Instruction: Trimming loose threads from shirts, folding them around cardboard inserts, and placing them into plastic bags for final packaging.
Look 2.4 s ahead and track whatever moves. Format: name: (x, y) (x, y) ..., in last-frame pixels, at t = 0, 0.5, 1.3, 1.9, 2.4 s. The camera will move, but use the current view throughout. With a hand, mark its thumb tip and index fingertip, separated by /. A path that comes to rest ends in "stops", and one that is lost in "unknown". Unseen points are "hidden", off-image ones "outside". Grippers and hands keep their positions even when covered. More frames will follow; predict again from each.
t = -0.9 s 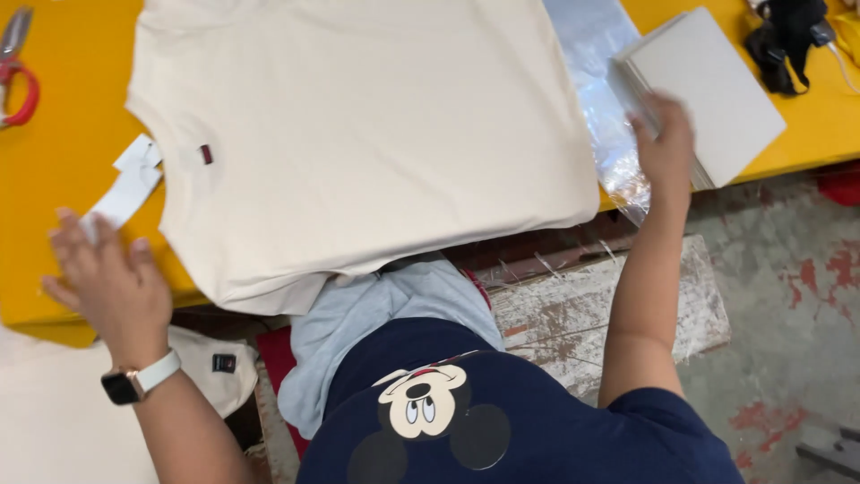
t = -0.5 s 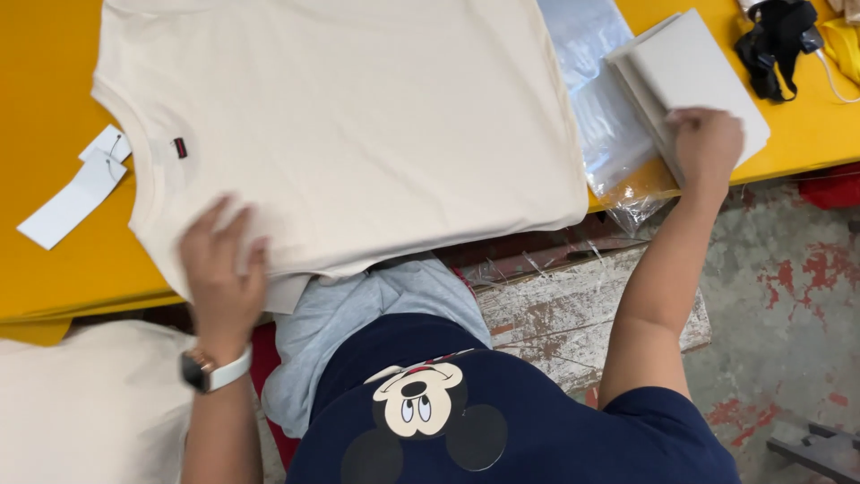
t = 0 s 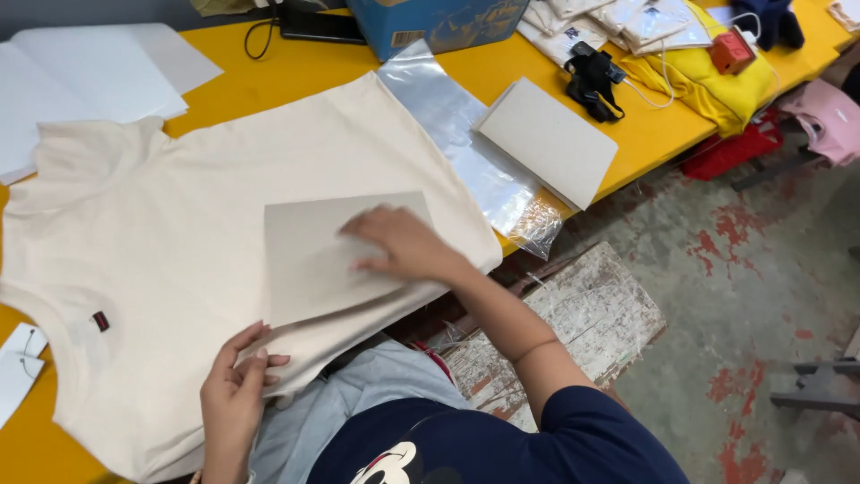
grey cardboard insert: (349, 255) (359, 244) (129, 299) (104, 320) (104, 320)
left hand: (261, 351)/(258, 322) (307, 323)/(276, 304) (75, 400)/(45, 390) outside/(188, 472) (263, 442)/(254, 403)
right hand: (354, 281)/(343, 245) (373, 231)/(357, 184) (152, 228)/(146, 209) (159, 355)/(97, 338) (166, 358)/(104, 345)

